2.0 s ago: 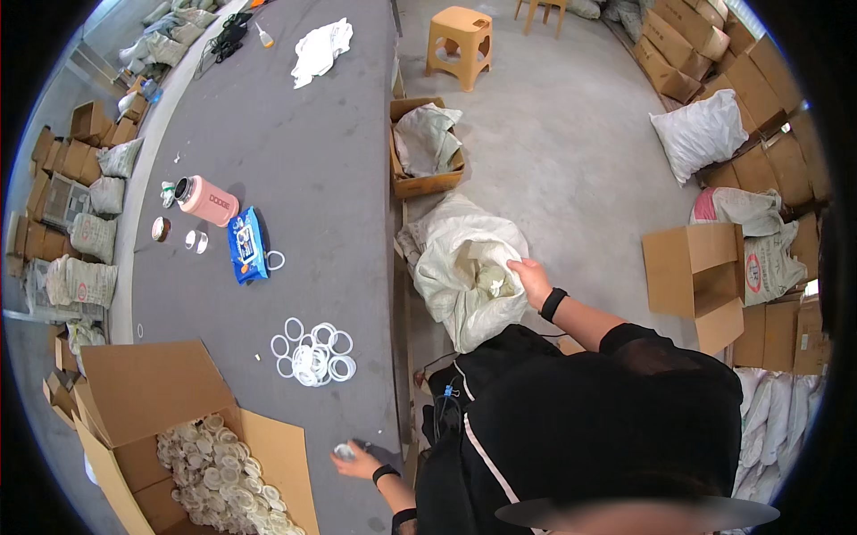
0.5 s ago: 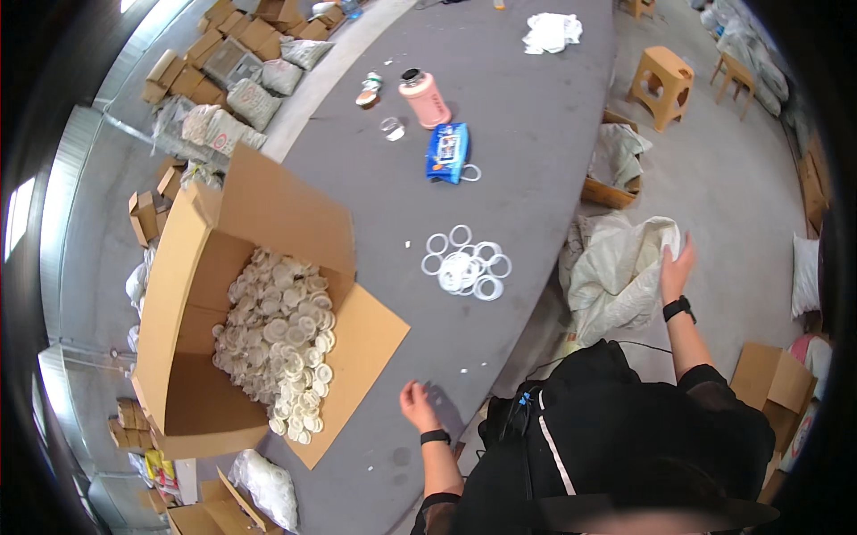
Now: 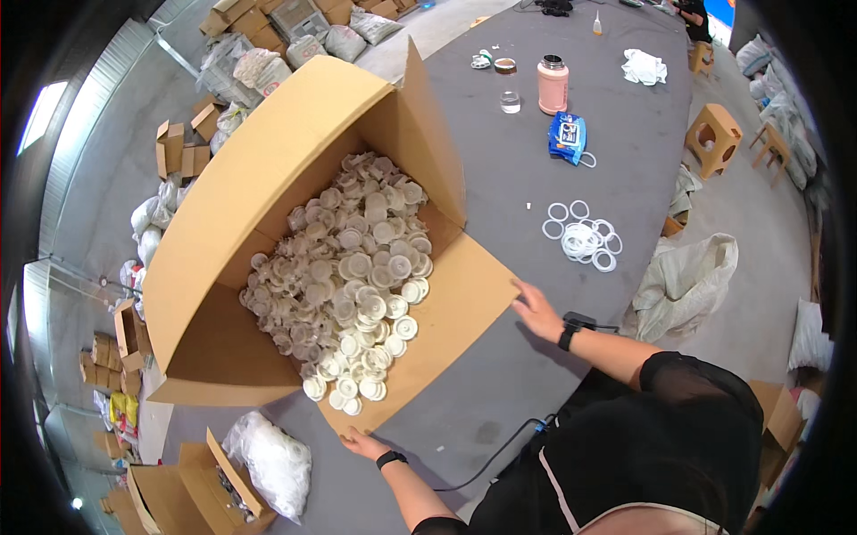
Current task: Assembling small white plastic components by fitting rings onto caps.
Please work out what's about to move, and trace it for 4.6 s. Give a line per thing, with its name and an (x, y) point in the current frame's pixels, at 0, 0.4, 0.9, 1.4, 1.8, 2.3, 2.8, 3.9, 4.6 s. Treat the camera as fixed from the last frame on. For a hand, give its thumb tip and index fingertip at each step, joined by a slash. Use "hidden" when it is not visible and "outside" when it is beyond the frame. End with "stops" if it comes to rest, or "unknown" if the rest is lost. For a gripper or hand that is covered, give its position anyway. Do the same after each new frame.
heap of white plastic caps: (368, 328) (368, 328) (386, 322) (421, 341) (427, 338) (408, 325) (428, 358) (430, 347) (428, 343)
small white plastic scrap: (528, 206) (528, 206) (528, 206) (528, 206) (528, 206) (528, 206) (528, 206) hidden (535, 295)
left hand: (349, 428)/(341, 434) (318, 396)/(308, 403) (345, 346)/(330, 345) (383, 355)/(373, 347) (295, 358)/(290, 361) (332, 311)/(321, 304) (361, 336)/(356, 332) (395, 380)/(375, 370) (509, 343)/(502, 329)
right hand: (518, 303)/(517, 281) (440, 252)/(446, 238) (395, 250)/(402, 235) (426, 278)/(424, 268) (408, 203)/(416, 189) (384, 247)/(389, 231) (395, 285)/(394, 269) (525, 224)/(521, 218) (537, 293)/(533, 297)

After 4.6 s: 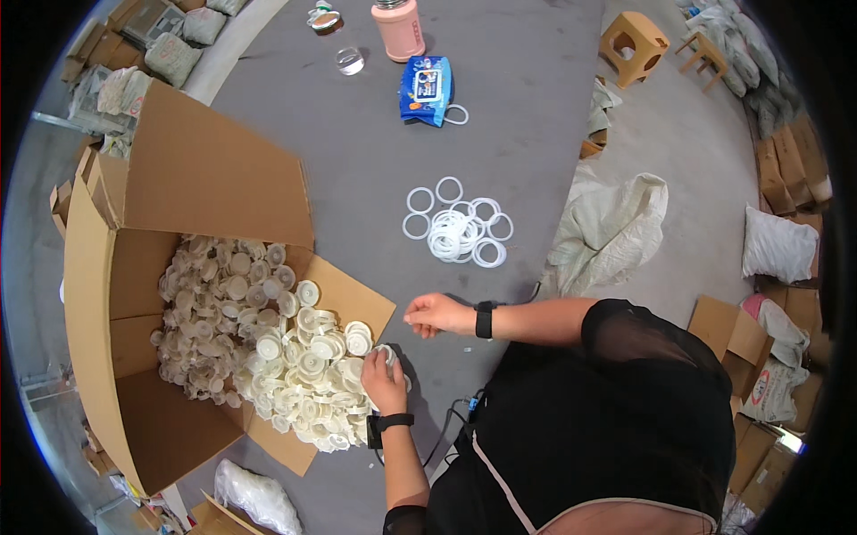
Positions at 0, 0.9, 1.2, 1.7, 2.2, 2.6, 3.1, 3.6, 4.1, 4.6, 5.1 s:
small white plastic scrap: (407, 318) (351, 267) stops
white plastic cap: (384, 356) (398, 349) (431, 318) (509, 282) (478, 291) (454, 305) (453, 310) (462, 343) (447, 349) (451, 336) (451, 336)
white plastic ring: (489, 253) (489, 253) (489, 253) (487, 254) (452, 288) (445, 305) (453, 313) (465, 344) (448, 349) (451, 336) (451, 336)
white plastic cap: hidden hidden (388, 364) (388, 364) (388, 364) (388, 364) (388, 364) (388, 364) (395, 361) (418, 330) (480, 288)
left hand: (397, 364)/(385, 353) (408, 354)/(395, 334) (426, 313)/(421, 302) (482, 269)/(480, 264) (439, 298)/(439, 296) (432, 319)/(435, 318) (431, 325)/(433, 326) (429, 336)/(434, 333) (403, 360)/(392, 353) (409, 332)/(407, 327) (403, 229)/(397, 223)
right hand: (407, 319)/(406, 319) (432, 314)/(424, 300) (454, 329)/(443, 305) (520, 287)/(516, 288) (490, 292)/(485, 296) (472, 310)/(465, 309) (470, 320)/(461, 317) (471, 321)/(465, 337) (448, 338)/(449, 346) (437, 321)/(430, 309) (485, 286)/(481, 287)

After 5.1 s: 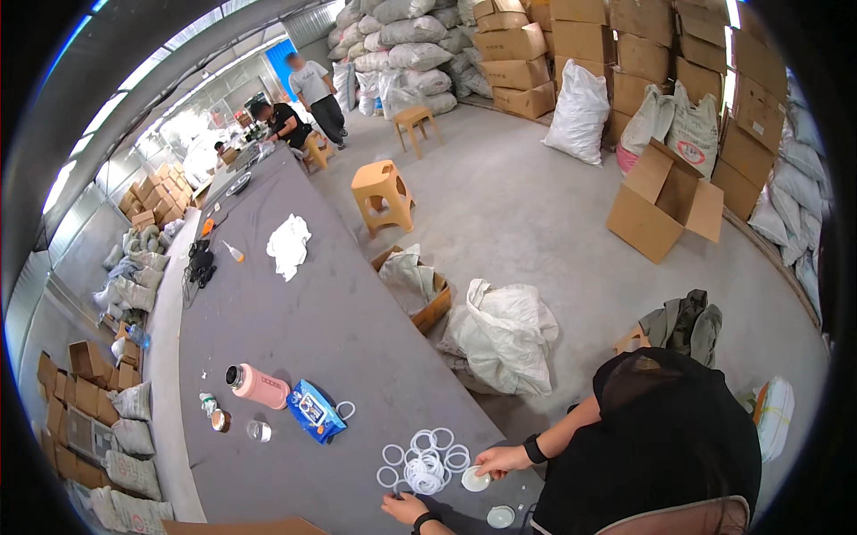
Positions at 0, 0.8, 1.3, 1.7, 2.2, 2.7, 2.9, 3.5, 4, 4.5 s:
white plastic cap: (475, 477) (434, 515) (434, 534) outside outside (491, 532) (481, 523) stops
white plastic ring: (387, 476) (428, 523) outside outside outside (491, 532) (481, 523) stops
white plastic cap: hidden hidden hidden hidden hidden outside outside (486, 475) (449, 494) (432, 532)
white plastic ring: (392, 455) (392, 455) (392, 455) (392, 455) (392, 455) (392, 455) (392, 455) (390, 472) (398, 512) outside
left hand: (400, 497)/(393, 498) outside/(439, 534) outside outside outside outside outside (388, 479)/(380, 479) (406, 522)/(402, 524) outside
right hand: (475, 474)/(476, 475) (444, 510)/(442, 514) (452, 527)/(446, 530) (458, 528)/(459, 534) (460, 534)/outside (489, 528)/(488, 526) (468, 523)/(454, 519) (481, 465)/(485, 470) (451, 486)/(453, 493) (437, 519)/(440, 526)

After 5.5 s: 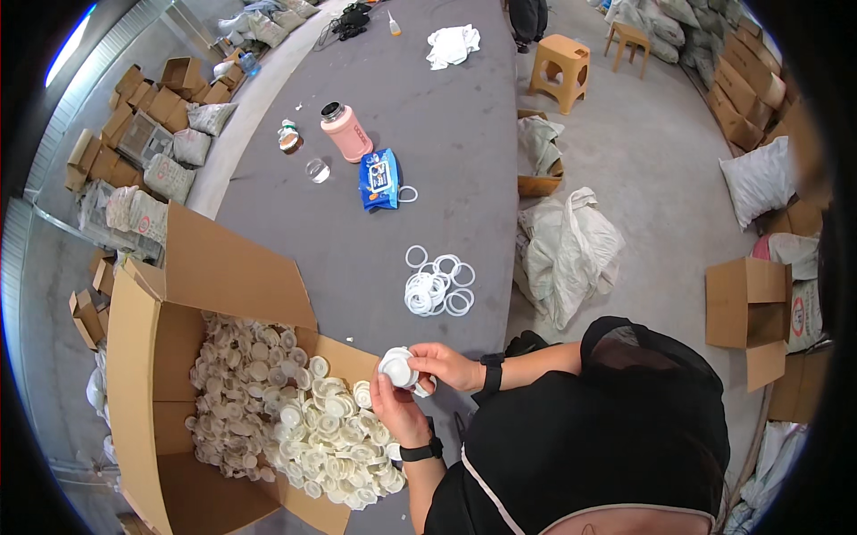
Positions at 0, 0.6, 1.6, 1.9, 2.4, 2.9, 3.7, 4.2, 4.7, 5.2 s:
white plastic cap: (398, 366) (414, 382) (432, 364) (436, 360) (436, 360) (436, 360) (436, 360) hidden hidden hidden
white plastic ring: (396, 369) (413, 381) (432, 364) (436, 360) (436, 360) (436, 360) (436, 360) hidden hidden hidden
white plastic cap: hidden hidden (408, 356) (451, 321) (447, 326) (410, 304) (388, 330) (389, 346) (385, 351) (387, 365)
white plastic ring: hidden hidden hidden (414, 304) (409, 318) (404, 338) (372, 345) (382, 349) (383, 355) (387, 368)
left hand: (380, 378)/(383, 363) (381, 380)/(393, 376) (413, 365)/(396, 349) (408, 312)/(399, 304) (401, 331)/(397, 329) (395, 350)/(393, 350) (365, 359)/(364, 358) (374, 363)/(373, 362) (374, 373)/(375, 373) (366, 378)/(371, 375)
right hand: (408, 363)/(405, 374) (407, 360)/(411, 378) (412, 359)/(411, 353) (451, 319)/(449, 321) (454, 317)/(451, 323) (422, 302)/(415, 304) (396, 323)/(396, 329) (400, 338)/(398, 343) (396, 358)/(390, 354) (395, 353)/(393, 366)

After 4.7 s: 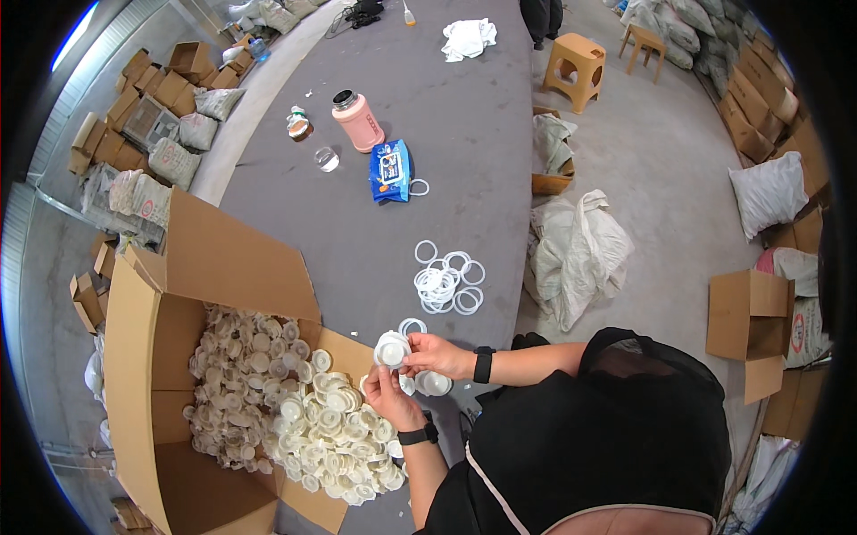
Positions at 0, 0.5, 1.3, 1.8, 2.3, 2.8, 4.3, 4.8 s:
white plastic cap: (392, 349) (394, 364) (411, 388) (414, 391) (432, 383) hidden hidden hidden
white plastic ring: (390, 353) (394, 366) (411, 388) (414, 391) (432, 383) hidden hidden hidden
white plastic cap: (370, 385) (370, 385) (370, 385) (370, 385) (371, 383) (431, 328) (404, 340) (395, 371)
white plastic ring: (412, 329) (412, 329) (412, 329) (412, 329) (412, 329) (409, 331) (394, 340) (389, 372)
left hand: (380, 370)/(381, 371) (373, 376)/(377, 373) (379, 381)/(384, 374) (389, 387)/(391, 381) (382, 389)/(376, 389) (408, 338)/(405, 337) (390, 359)/(393, 357) (388, 387)/(391, 385)
right hand: (403, 356)/(398, 352) (403, 352)/(400, 365) (405, 365)/(407, 377) (409, 372)/(411, 380) (424, 377)/(423, 376) (435, 328)/(436, 329) (417, 343)/(413, 342) (409, 372)/(406, 372)

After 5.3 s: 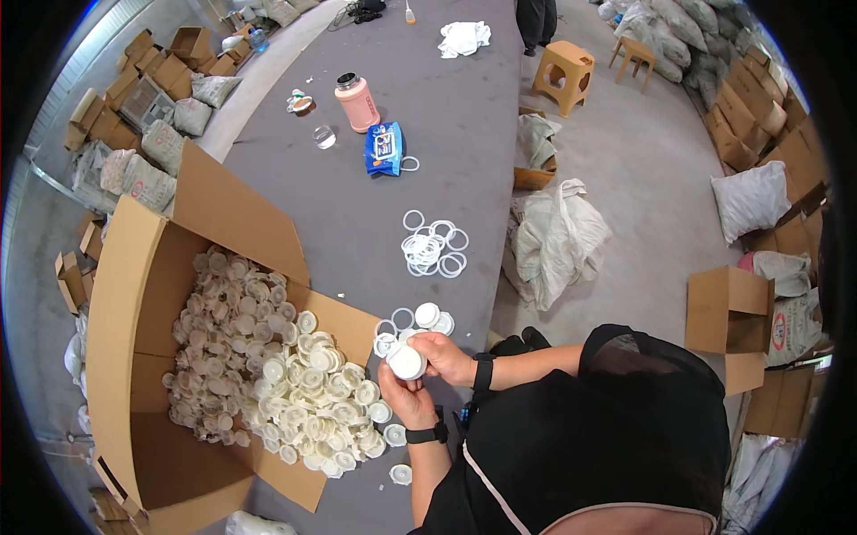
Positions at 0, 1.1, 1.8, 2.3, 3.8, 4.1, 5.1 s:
white plastic cap: (406, 360) (414, 338) (416, 334) (416, 334) hidden hidden hidden
white plastic ring: (406, 360) (413, 337) (416, 334) (416, 334) hidden hidden hidden
white plastic cap: (384, 345) (384, 345) (384, 345) (395, 320) (395, 302) (413, 322) (394, 375)
white plastic ring: (386, 330) (386, 330) (367, 326) (353, 318) (400, 280) (415, 299) (390, 368)
left hand: (385, 365)/(396, 365) (386, 354)/(377, 361) (368, 342)/(365, 345) (361, 337)/(361, 337) (380, 303)/(383, 293) (386, 309)/(391, 308) (391, 386)/(387, 380)
right hand: (411, 339)/(407, 352) (410, 334)/(420, 339) (406, 318)/(390, 313) (396, 306)/(400, 310) (400, 262)/(401, 277) (396, 282)/(410, 297) (401, 339)/(400, 345)

